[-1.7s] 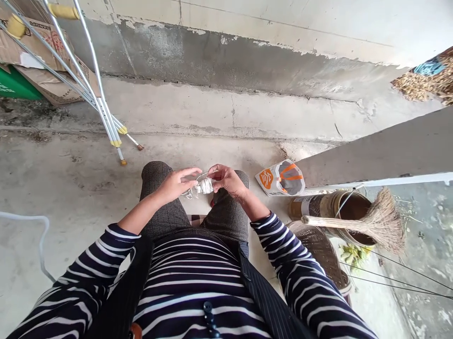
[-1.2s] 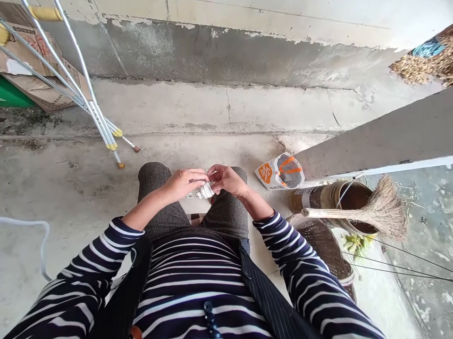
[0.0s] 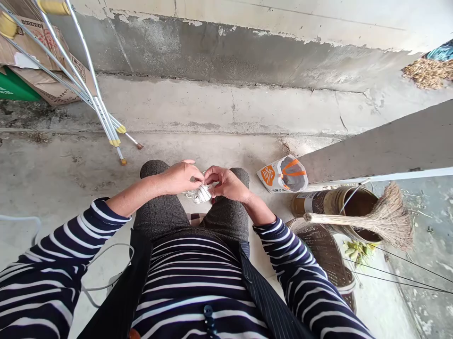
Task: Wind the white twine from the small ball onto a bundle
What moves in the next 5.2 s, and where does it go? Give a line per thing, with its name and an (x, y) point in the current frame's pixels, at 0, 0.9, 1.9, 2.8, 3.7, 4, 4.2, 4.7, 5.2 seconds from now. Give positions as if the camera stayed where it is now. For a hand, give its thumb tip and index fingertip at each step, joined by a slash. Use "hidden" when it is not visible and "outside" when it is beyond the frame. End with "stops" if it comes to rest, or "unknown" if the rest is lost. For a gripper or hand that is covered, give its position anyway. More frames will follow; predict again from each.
white twine bundle: (203, 193) (206, 188) (210, 193) (216, 194) (214, 180) (213, 180) (213, 183) (204, 189) (202, 195)
left hand: (201, 184)/(198, 191) (203, 181)/(203, 189) (205, 194)/(209, 182) (206, 190)/(210, 194) (213, 189)/(213, 187) (215, 188)/(212, 192) (217, 191)/(212, 192) (212, 200)/(207, 209) (209, 212)/(207, 222)
right hand: (206, 196)/(205, 181) (205, 198)/(204, 180) (210, 200)/(211, 187) (216, 199)/(218, 190) (215, 186)/(219, 176) (215, 185)/(216, 177) (215, 186)/(213, 177) (207, 189)/(207, 183) (209, 193)/(205, 188)

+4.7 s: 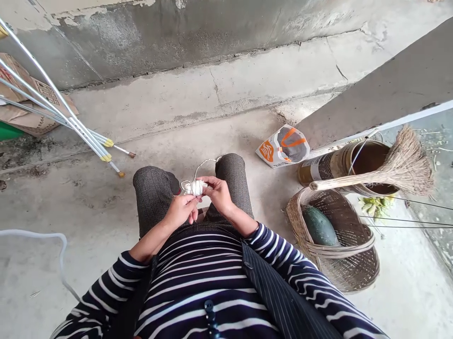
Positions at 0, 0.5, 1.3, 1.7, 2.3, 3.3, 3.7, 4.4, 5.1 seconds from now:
white twine bundle: (194, 188) (194, 195) (194, 191) (197, 189) (203, 182) (209, 168) (206, 168) (202, 177) (200, 188)
left hand: (204, 198)/(202, 207) (203, 210)/(204, 220) (200, 195)/(204, 202) (200, 198)/(203, 204) (199, 201)/(201, 202) (204, 192)/(205, 191) (202, 192)/(205, 199) (197, 183)/(201, 190) (195, 180)/(198, 185)
right hand: (197, 188)/(196, 181) (201, 191)/(196, 187) (206, 196)/(197, 191) (200, 194)/(198, 189) (205, 185)/(211, 180) (210, 172)/(220, 165) (208, 168)/(216, 165) (207, 177)/(197, 181) (199, 190)/(203, 183)

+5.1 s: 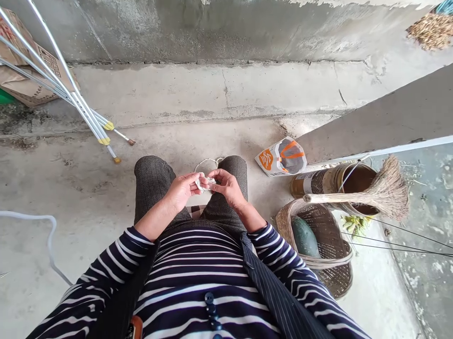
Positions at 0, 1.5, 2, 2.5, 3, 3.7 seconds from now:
white twine bundle: (207, 183) (262, 146) (368, 127) (348, 132) (338, 140) (288, 127)
left hand: (204, 174)/(205, 180) (181, 162)/(183, 163) (130, 124)/(129, 123) unknown
right hand: (206, 185)/(209, 178) (269, 155)/(260, 152) (364, 140)/(369, 138) (345, 139)/(349, 136) (337, 145)/(338, 143) (293, 132)/(292, 131)

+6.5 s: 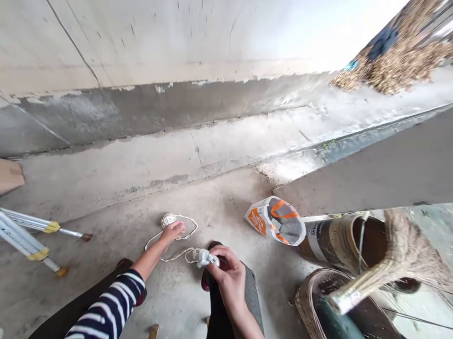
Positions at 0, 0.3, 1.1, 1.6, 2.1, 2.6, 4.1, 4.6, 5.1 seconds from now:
white twine bundle: (205, 258) (191, 304) hidden outside outside hidden hidden outside outside
left hand: (189, 223)/(188, 225) (170, 293)/(196, 286) unknown
right hand: (205, 262)/(209, 261) (191, 320)/(198, 307) unknown

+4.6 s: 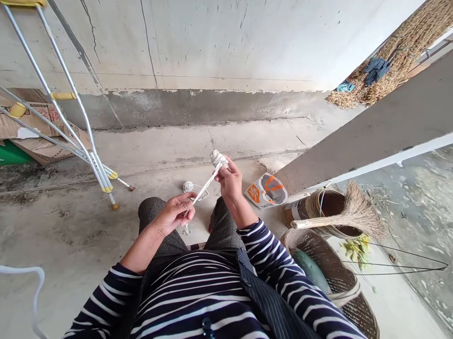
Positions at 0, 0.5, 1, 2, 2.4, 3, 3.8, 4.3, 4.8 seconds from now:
white twine bundle: (219, 159) (220, 159) (213, 166) (218, 169) (212, 176) (197, 206) (209, 196) (216, 188) (218, 183)
left hand: (194, 202)/(200, 199) (198, 204)/(200, 212) (214, 217)/(209, 225) (205, 209)/(215, 209) (201, 200)/(205, 213) (186, 168)/(192, 171) (201, 197)/(195, 204) (214, 193)/(214, 187) (211, 194)/(214, 201)
right hand: (219, 164)/(220, 155) (219, 164)/(220, 154) (213, 170)/(213, 163) (219, 174)/(218, 166) (214, 179)/(211, 173) (196, 209)/(195, 205) (209, 201)/(211, 193) (215, 192)/(218, 185) (217, 186)/(218, 180)

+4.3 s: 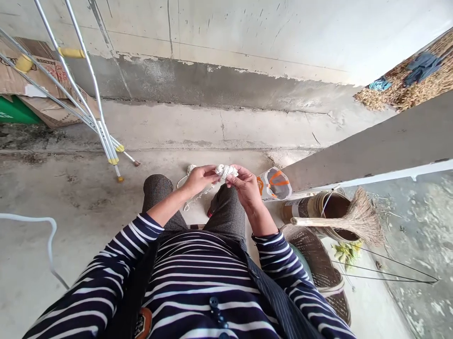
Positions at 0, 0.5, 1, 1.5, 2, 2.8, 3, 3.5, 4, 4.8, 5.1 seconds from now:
white twine bundle: (226, 172) (230, 168) (227, 159) (259, 130) (368, 92) (226, 136) (227, 135) (241, 127) (253, 122) (270, 103) (237, 127)
left hand: (224, 177)/(223, 172) (220, 179)/(221, 186) (205, 155)/(214, 159) (224, 188)/(226, 194) (188, 153)/(189, 154) (224, 150)/(222, 151) (218, 148)/(220, 156) (204, 167)/(209, 171) (211, 173)/(213, 175) (202, 190)/(202, 186) (214, 150)/(214, 142)
right hand: (226, 176)/(228, 169) (229, 170)/(230, 165) (227, 164)/(229, 159) (262, 135)/(264, 128) (361, 105)/(364, 96) (228, 139)/(231, 136) (228, 138)/(229, 136) (240, 132)/(243, 128) (254, 127)/(257, 121) (270, 111)/(276, 103) (239, 133)/(242, 127)

